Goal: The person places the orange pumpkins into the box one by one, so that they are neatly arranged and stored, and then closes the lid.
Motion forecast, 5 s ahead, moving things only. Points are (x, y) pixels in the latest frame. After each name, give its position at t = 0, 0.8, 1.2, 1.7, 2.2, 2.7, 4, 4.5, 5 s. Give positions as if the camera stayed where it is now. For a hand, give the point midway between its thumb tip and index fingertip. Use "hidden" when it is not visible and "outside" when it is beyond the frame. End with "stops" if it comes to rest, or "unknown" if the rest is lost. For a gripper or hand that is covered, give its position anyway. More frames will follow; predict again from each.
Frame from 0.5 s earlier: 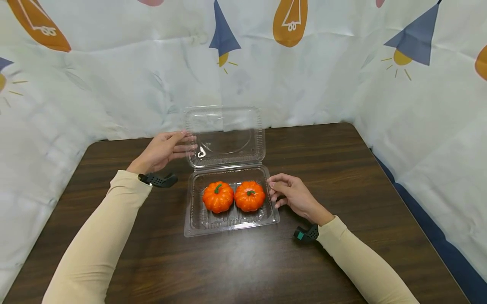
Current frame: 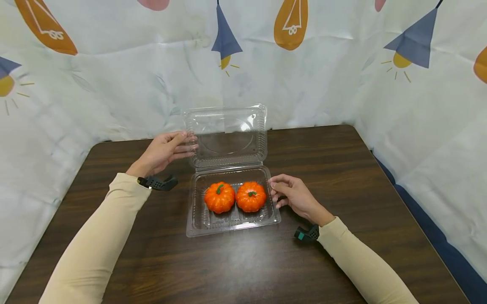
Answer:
clear plastic clamshell box: (231, 171) (231, 174) (232, 175) (232, 178) (232, 181) (233, 185) (233, 192) stops
left hand: (181, 132) (173, 132) (175, 134) (177, 147) (185, 160) (185, 170) (188, 197) (190, 204) (192, 208)
right hand: (263, 185) (263, 185) (263, 184) (264, 184) (263, 184) (263, 184) (267, 180) (267, 182) (271, 195)

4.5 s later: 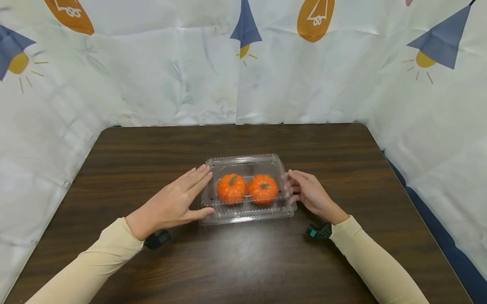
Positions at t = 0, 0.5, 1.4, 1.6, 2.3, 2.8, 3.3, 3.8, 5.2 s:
left hand: (204, 194) (206, 199) (205, 200) (206, 199) (192, 211) (198, 226) (197, 230) stops
right hand: (280, 177) (284, 190) (280, 218) (280, 219) (280, 220) stops

